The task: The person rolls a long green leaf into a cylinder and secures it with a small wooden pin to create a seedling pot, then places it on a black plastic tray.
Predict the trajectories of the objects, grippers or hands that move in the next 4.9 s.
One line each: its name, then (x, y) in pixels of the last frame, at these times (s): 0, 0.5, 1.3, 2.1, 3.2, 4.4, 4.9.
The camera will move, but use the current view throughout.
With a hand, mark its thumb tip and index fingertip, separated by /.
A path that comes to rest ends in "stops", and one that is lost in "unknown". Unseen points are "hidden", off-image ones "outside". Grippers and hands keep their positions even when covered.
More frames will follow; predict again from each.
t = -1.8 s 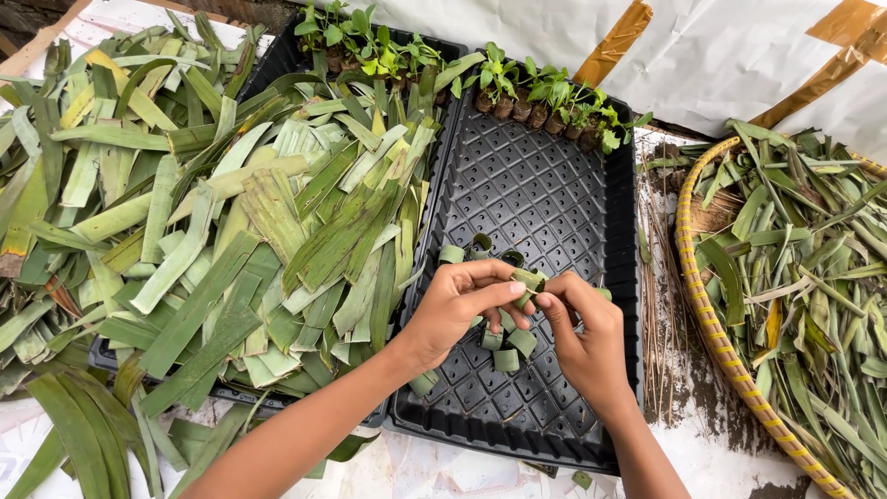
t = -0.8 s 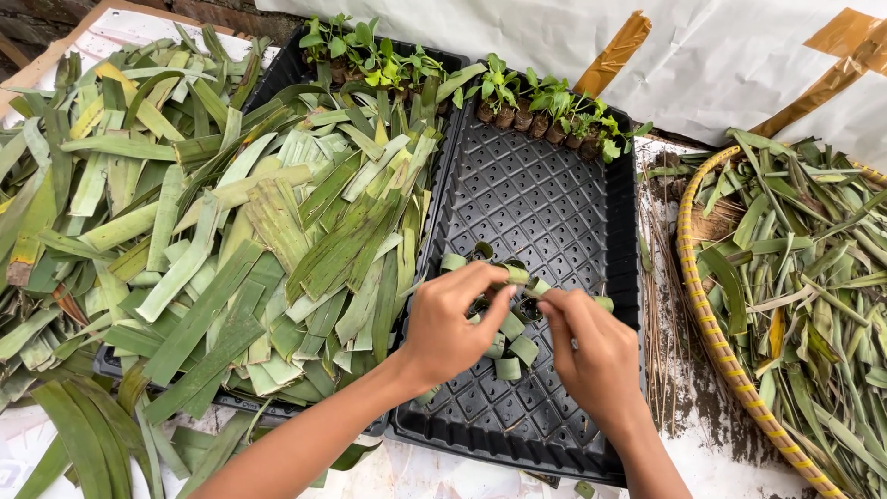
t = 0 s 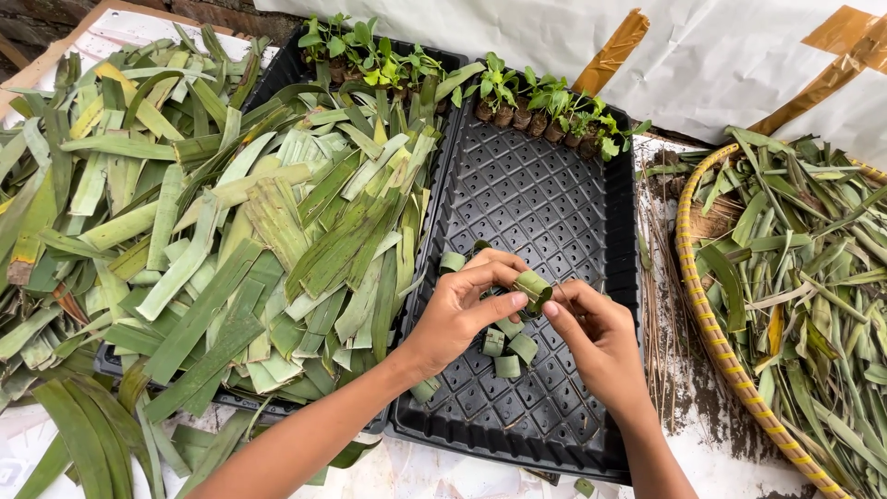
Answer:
rolled green leaf pot: (532, 287) (541, 292) (528, 308) (530, 309) (532, 304) (501, 315) (501, 315)
thin wooden pin: (557, 295) (560, 301) (554, 293) (551, 299) (545, 331) hidden hidden
left hand: (523, 298)/(536, 293) (531, 306)/(543, 299) (519, 298)/(527, 288) (519, 295)/(531, 287) (530, 300)/(527, 304) (403, 280)/(417, 269) (342, 266)/(330, 233)
right hand: (546, 307)/(547, 321) (553, 299)/(550, 313) (540, 302)/(535, 304) (542, 300)/(538, 299) (554, 301)/(547, 297) (564, 333)/(554, 340) (525, 327)/(533, 326)

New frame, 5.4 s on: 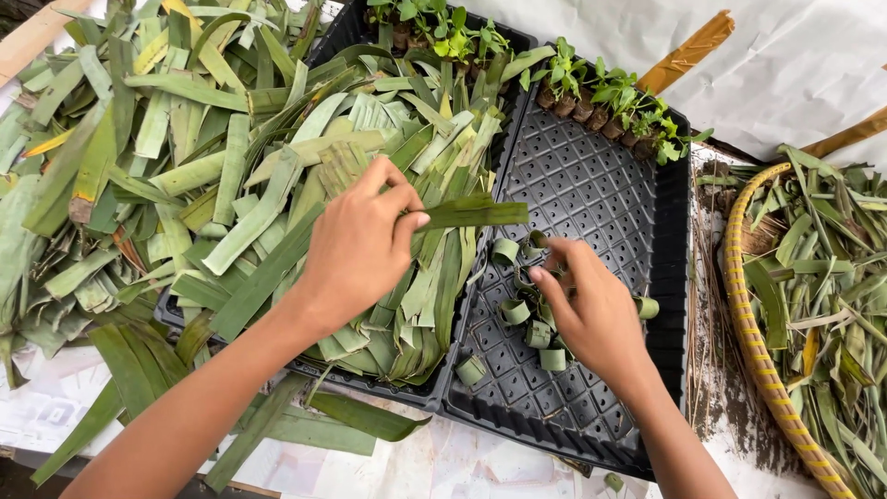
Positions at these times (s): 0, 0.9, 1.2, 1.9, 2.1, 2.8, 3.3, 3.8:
green leaf strip: (460, 213) (517, 265) (600, 281) (622, 289) (627, 291) (616, 280) (652, 294) (659, 291)
left hand: (419, 217)/(414, 224) (447, 194)/(420, 148) (576, 281)/(570, 297) (612, 288)/(634, 276) (614, 294)/(634, 288) (612, 265)/(628, 261) (636, 294)/(643, 293) (642, 298)/(659, 291)
right hand: (534, 275)/(543, 251) (568, 232)/(573, 249) (626, 272)/(642, 281) (632, 296)/(657, 268) (644, 299)/(651, 280) (601, 310)/(624, 285) (648, 308)/(652, 296) (655, 297)/(652, 304)

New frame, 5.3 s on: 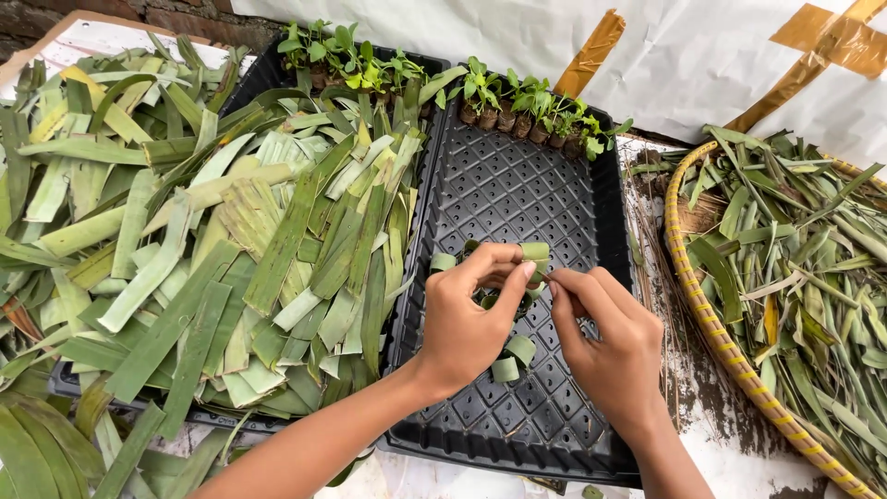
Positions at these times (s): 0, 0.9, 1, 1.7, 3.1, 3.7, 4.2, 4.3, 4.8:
green leaf strip: (534, 258) (546, 269) (544, 262) (543, 270) (536, 288) (534, 283) (537, 286) (536, 287) (545, 269)
left hand: (531, 269)/(534, 258) (539, 287)/(548, 269) (536, 277)/(542, 268) (534, 268)/(545, 272) (529, 279)/(542, 286) (527, 274)/(539, 283) (530, 276)/(539, 287) (529, 275)/(537, 290) (540, 284)/(546, 275)

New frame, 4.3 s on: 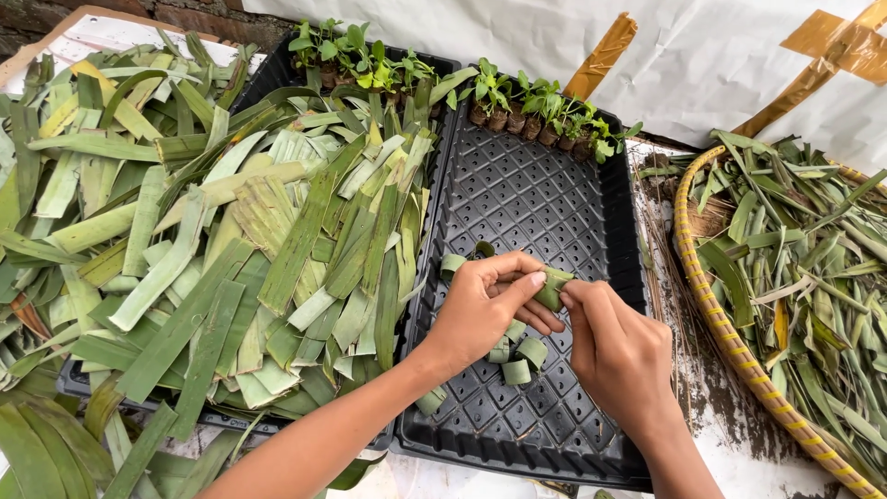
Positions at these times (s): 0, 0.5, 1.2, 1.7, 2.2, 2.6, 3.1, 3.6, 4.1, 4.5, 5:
green leaf strip: (553, 288) (563, 270) (561, 275) (562, 282) (561, 283) (552, 269) (560, 277) stops
thin wooden pin: (568, 286) (571, 283) (566, 288) (566, 299) (565, 293) (564, 289) (596, 283) (598, 281) (607, 279) (610, 277) (597, 284)
left hand: (546, 276)/(554, 291) (558, 285)/(564, 276) (559, 287)/(567, 283) (561, 299)/(552, 306) (554, 288)/(564, 292) (552, 282)/(547, 281) (551, 282)/(561, 290) (550, 281)/(565, 282) (549, 281)/(565, 276) (546, 281)/(557, 279) (545, 277)/(553, 279)

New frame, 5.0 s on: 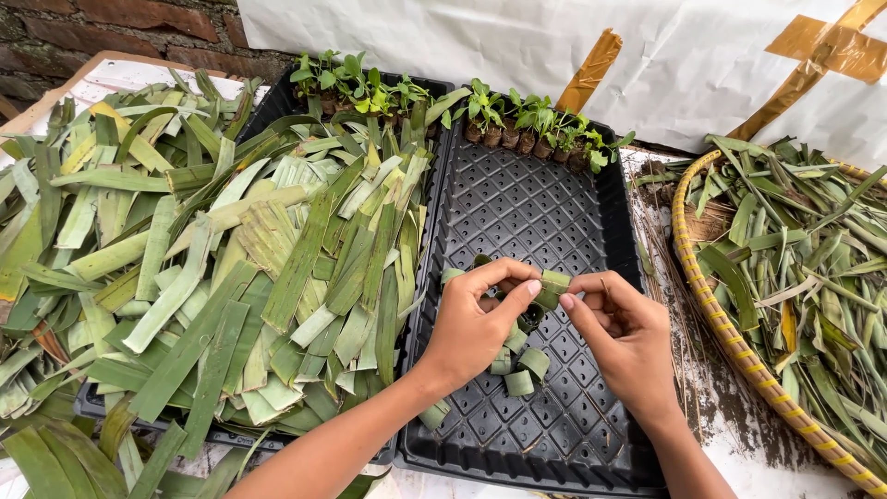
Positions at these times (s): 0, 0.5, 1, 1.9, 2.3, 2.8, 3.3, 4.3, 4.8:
green leaf strip: (552, 288) (535, 298) (535, 298) hidden hidden hidden hidden hidden hidden
green leaf strip with pale underside: (349, 272) (349, 272) (349, 272) (332, 265) (323, 225) (410, 210) (565, 321) (533, 315) (537, 296)
thin wooden pin: (589, 290) (560, 290) hidden hidden hidden hidden hidden hidden hidden
left hand: (536, 285)/(545, 286) (511, 273)/(531, 273) (518, 278)/(539, 281) (336, 310)/(332, 284) (309, 269)/(306, 252) (381, 264)/(383, 271) (565, 333)/(568, 339) (533, 302)/(553, 291) (540, 286)/(544, 257)
right hand: (564, 302)/(565, 301) (554, 297)/(543, 292) (578, 335)/(568, 339) (419, 306)/(431, 319) (418, 294)/(429, 310) (466, 238)/(453, 215) (591, 282)/(572, 256) (554, 307)/(549, 276) (533, 345)/(546, 283)

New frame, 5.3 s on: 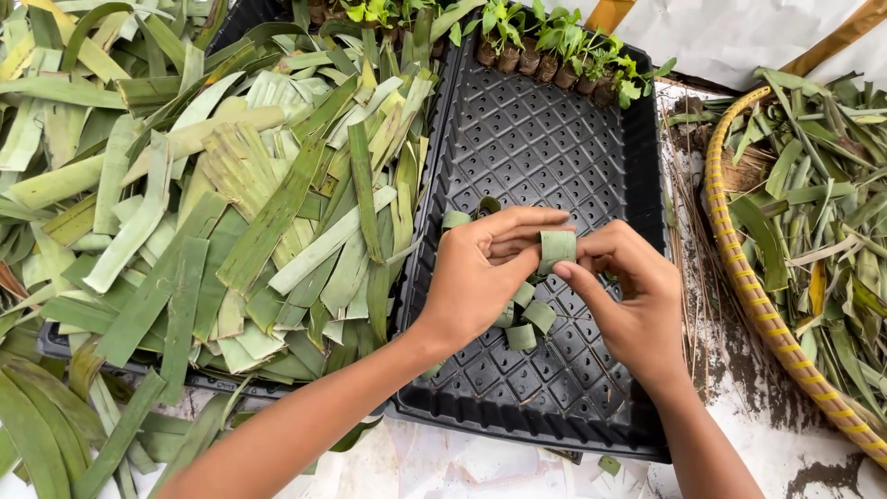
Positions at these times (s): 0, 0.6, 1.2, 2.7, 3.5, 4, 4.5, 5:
green leaf strip with pale underside: (557, 249) (582, 238) (558, 240) (551, 237) (558, 245) (559, 252) (557, 237) (553, 245)
left hand: (557, 252)/(568, 216) (569, 262)/(569, 250) (544, 253)/(549, 251) (545, 243)/(550, 244) (550, 252)/(554, 254) (553, 269)/(556, 271) (539, 237)/(555, 235) (537, 237)/(551, 237)
right hand: (557, 264)/(569, 269) (579, 258)/(590, 265) (592, 317)/(595, 302) (575, 254)/(559, 258) (575, 263)/(558, 272) (573, 273)/(556, 284) (585, 256)/(570, 260) (576, 261)/(568, 263)

